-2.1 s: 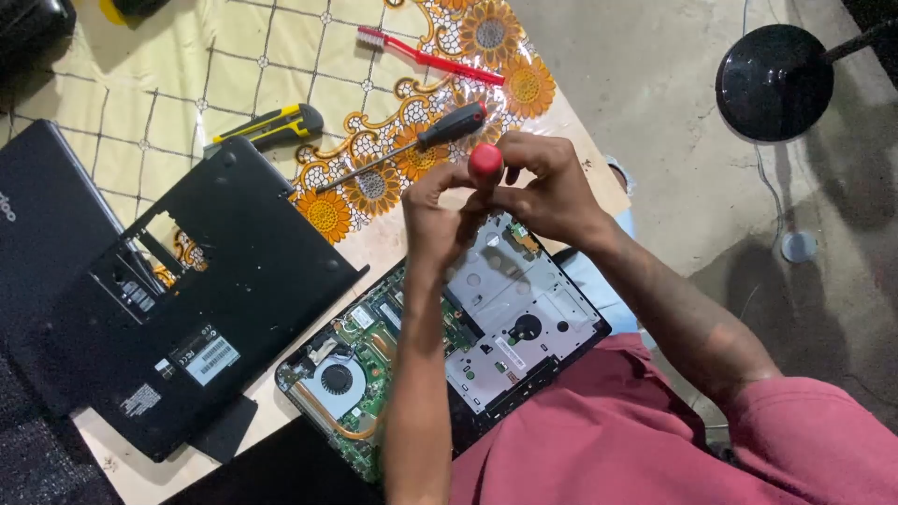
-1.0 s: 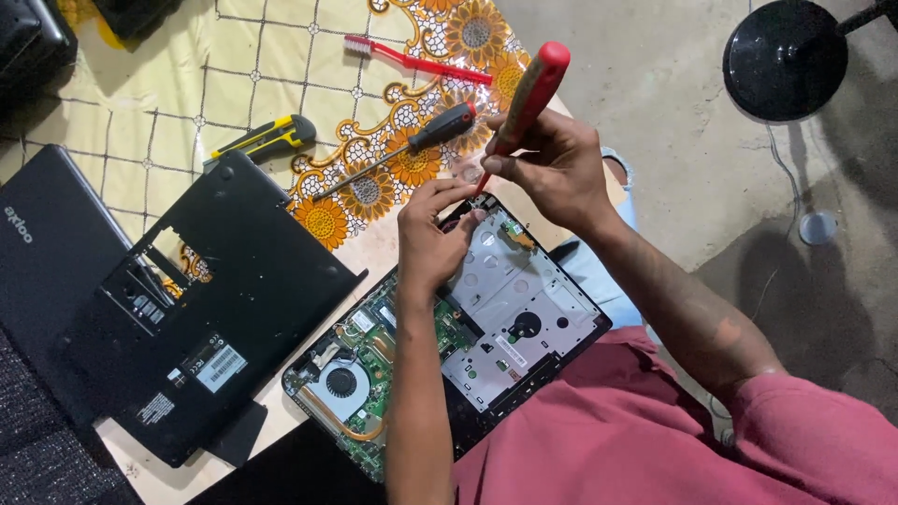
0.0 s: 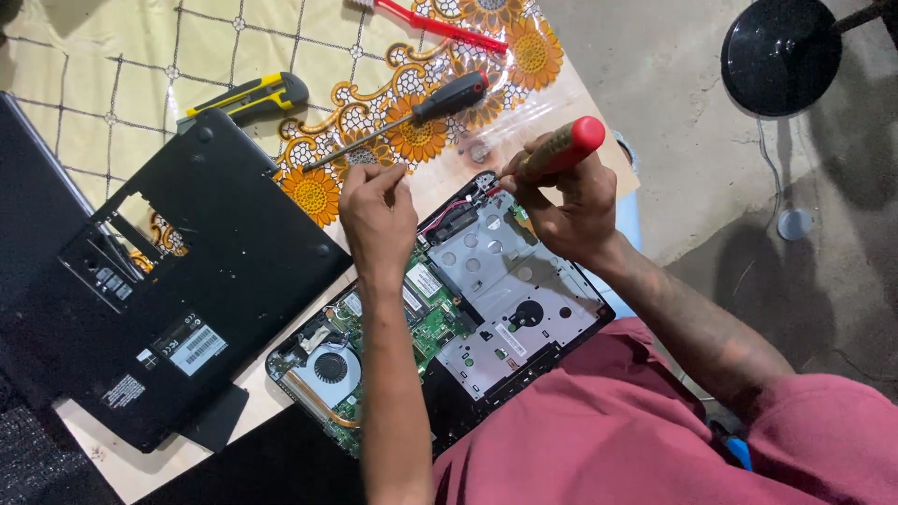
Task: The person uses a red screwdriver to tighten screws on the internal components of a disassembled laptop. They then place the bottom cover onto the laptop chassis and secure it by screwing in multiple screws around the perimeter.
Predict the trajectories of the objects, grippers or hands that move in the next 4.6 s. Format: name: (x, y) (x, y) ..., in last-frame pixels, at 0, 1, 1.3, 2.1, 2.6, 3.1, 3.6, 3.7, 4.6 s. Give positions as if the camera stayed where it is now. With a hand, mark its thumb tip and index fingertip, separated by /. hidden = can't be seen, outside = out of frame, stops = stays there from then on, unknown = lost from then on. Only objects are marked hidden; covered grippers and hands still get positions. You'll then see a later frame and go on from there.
red screwdriver with tan grip: (553, 154) (504, 198) (473, 189) (494, 202) (484, 207) (483, 188) (494, 174) (494, 171) (575, 104)
left hand: (399, 181)/(401, 166) (485, 215)/(515, 172) (509, 183)/(462, 186) (510, 218)/(510, 176) (493, 212)/(505, 179) (516, 203)/(482, 163) (504, 199)/(484, 150) (499, 193)/(480, 147) (496, 245)/(482, 215)
right hand: (509, 181)/(523, 146) (526, 202)/(489, 198) (509, 191)/(461, 202) (493, 225)/(492, 204) (491, 195)/(480, 186) (482, 188)/(482, 197) (476, 193)/(478, 183) (478, 189)/(482, 186) (530, 167)/(525, 141)

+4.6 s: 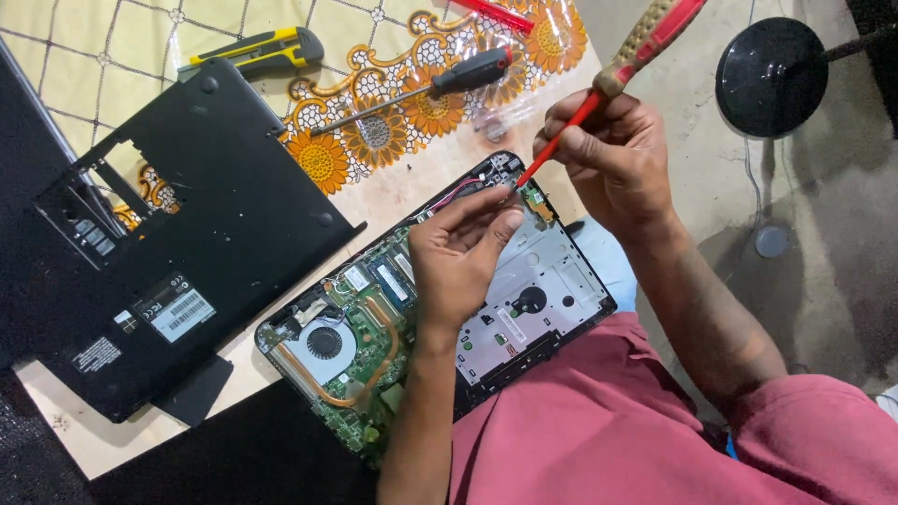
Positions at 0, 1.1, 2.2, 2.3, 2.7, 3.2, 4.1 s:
red screwdriver with tan grip: (617, 76) (652, 125) (663, 198) (665, 200) (657, 202) (642, 191) (573, 139)
left hand: (520, 218)/(507, 187) (395, 162)/(401, 148) (498, 225)/(496, 210) (497, 228)/(497, 215) (500, 231)/(499, 218) (498, 221)/(495, 203) (453, 210)/(453, 193)
right hand: (563, 138)/(560, 113) (580, 179)/(589, 149) (575, 215)/(641, 179) (573, 220)/(642, 189) (564, 222)/(637, 188) (553, 221)/(609, 179) (523, 163)/(536, 127)

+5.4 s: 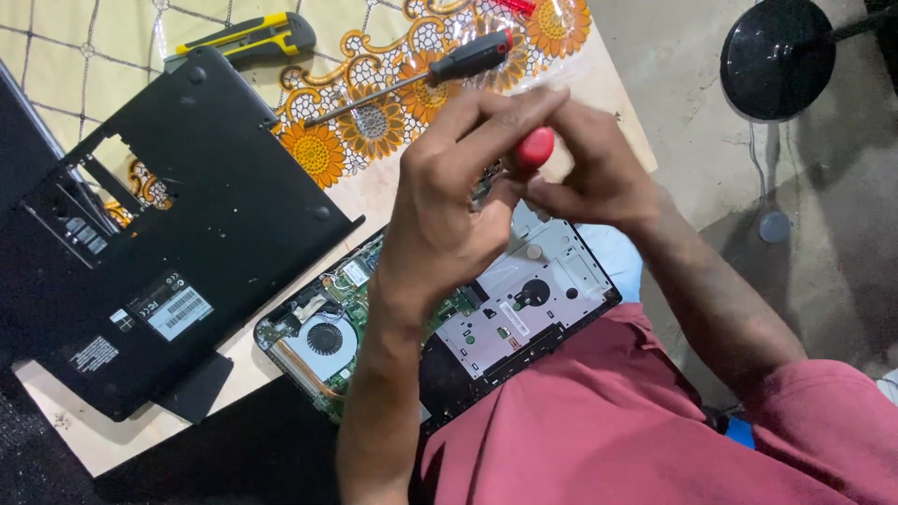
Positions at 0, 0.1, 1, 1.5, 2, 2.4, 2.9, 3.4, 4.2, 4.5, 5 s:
red screwdriver with tan grip: (529, 151) (525, 148) (534, 166) (522, 179) (507, 160) (505, 151) (503, 156) (522, 160) (511, 142) (496, 167) (514, 135)
left hand: (508, 168)/(552, 85) (520, 157)/(554, 100) (505, 199)/(538, 139) (510, 188)/(525, 166) (475, 186)/(516, 133) (466, 175)/(523, 119) (456, 180)/(521, 129) (468, 192)/(539, 130) (523, 152)/(531, 123) (512, 176)/(520, 156) (480, 174)/(541, 120)
right hand: (520, 173)/(510, 116) (561, 163)/(557, 87) (491, 191)/(541, 175) (477, 210)/(515, 173) (514, 183)/(516, 164) (506, 191)/(507, 163) (492, 177)/(501, 161) (497, 180)/(541, 169) (485, 160)/(540, 154) (502, 193)/(519, 180) (476, 129)/(548, 142)

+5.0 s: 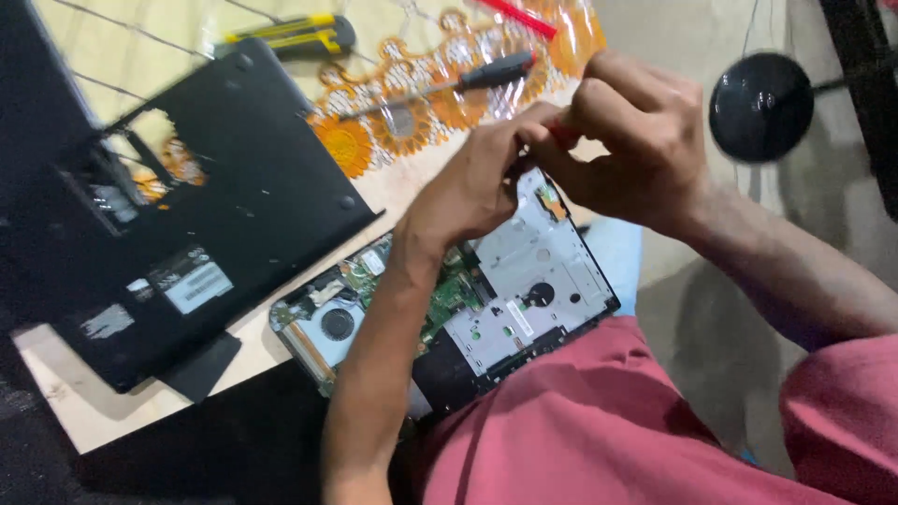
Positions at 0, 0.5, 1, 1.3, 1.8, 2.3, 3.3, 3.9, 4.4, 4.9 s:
red screwdriver with tan grip: (556, 133) (573, 175) (667, 210) (662, 245) (660, 240) (452, 277) (237, 346) (209, 361) (206, 366) (161, 399)
left hand: (515, 171)/(577, 125) (374, 217)/(378, 200) (454, 169)/(461, 169) (410, 26)/(413, 22) (321, 68)/(325, 48) (311, 395)/(293, 383) (335, 410)/(344, 396) (334, 411)/(344, 395) (335, 408)/(347, 401) (327, 410)/(345, 406)
right hand: (529, 121)/(590, 138) (566, 184)/(610, 175) (727, 205)/(789, 195) (707, 245)/(770, 224) (746, 239)/(786, 218) (505, 279)/(536, 233) (255, 359)/(243, 318) (234, 366)/(205, 341) (235, 373)/(196, 353) (185, 403)/(146, 404)

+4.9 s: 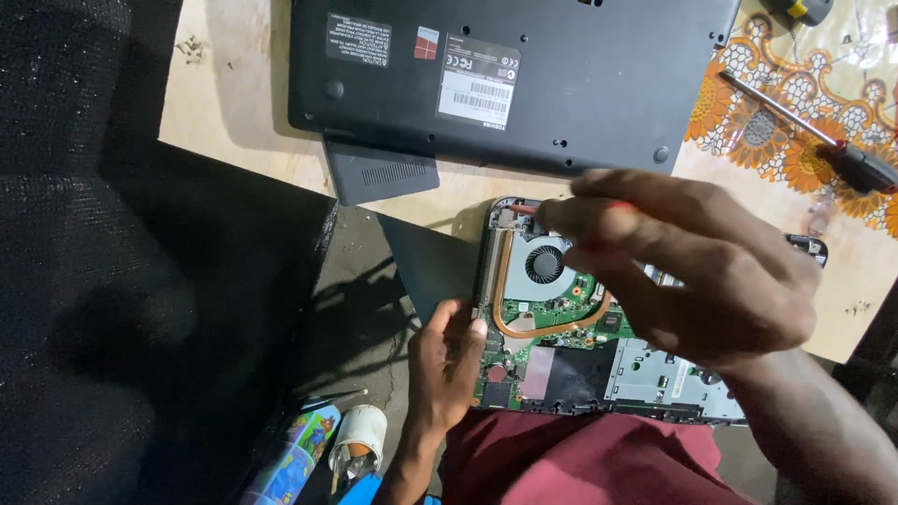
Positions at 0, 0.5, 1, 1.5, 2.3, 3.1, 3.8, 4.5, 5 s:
red screwdriver with tan grip: (579, 219) (534, 214) (545, 206) (527, 206) (541, 219) (570, 169) (547, 186) (562, 185) (566, 190)
left hand: (481, 323)/(484, 329) (515, 239)/(524, 190) (531, 210)/(553, 180) (531, 213)/(523, 204) (508, 212)/(513, 204) (510, 200)/(503, 182) (522, 208)/(488, 182) (484, 194)/(477, 184) (498, 209)/(492, 204)
right hand: (564, 240)/(604, 218) (570, 214)/(546, 248) (548, 230)/(568, 201) (645, 205)/(550, 271) (565, 234)/(514, 195) (530, 197)/(525, 189) (524, 199)/(505, 195) (511, 212)/(513, 208) (527, 211)/(520, 194)

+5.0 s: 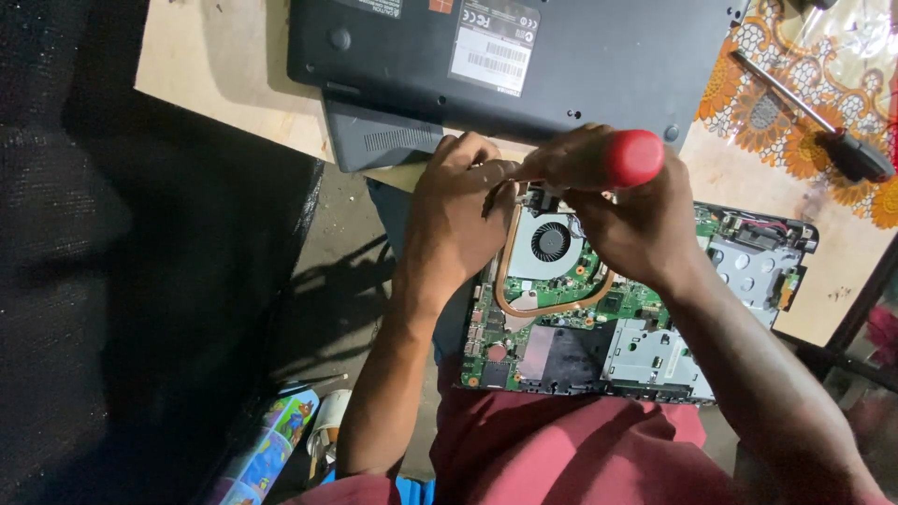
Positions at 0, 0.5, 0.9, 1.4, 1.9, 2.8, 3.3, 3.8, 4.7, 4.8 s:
red screwdriver with tan grip: (595, 161) (625, 148) (624, 147) (670, 134) (807, 115) outside outside outside (845, 131) (817, 60)
black laptop bottom cover: (511, 50) (511, 50) (511, 50) (511, 50) (511, 50) (511, 50) (511, 50) (511, 50) outside outside
left hand: (512, 184)/(506, 178) (514, 192)/(515, 184) (513, 183)/(519, 173) (521, 179)/(527, 176) (550, 224)/(559, 192) (647, 205)/(642, 189) (885, 33)/(876, 42) (884, 13)/outside outside outside
right hand: (550, 183)/(547, 164) (549, 177)/(546, 162) (557, 176)/(558, 159) (574, 185)/(594, 137) (686, 162)/(737, 105) (849, 244)/outside (861, 391)/outside (851, 422)/(888, 409) (798, 182)/(801, 169) (756, 125)/(778, 117)

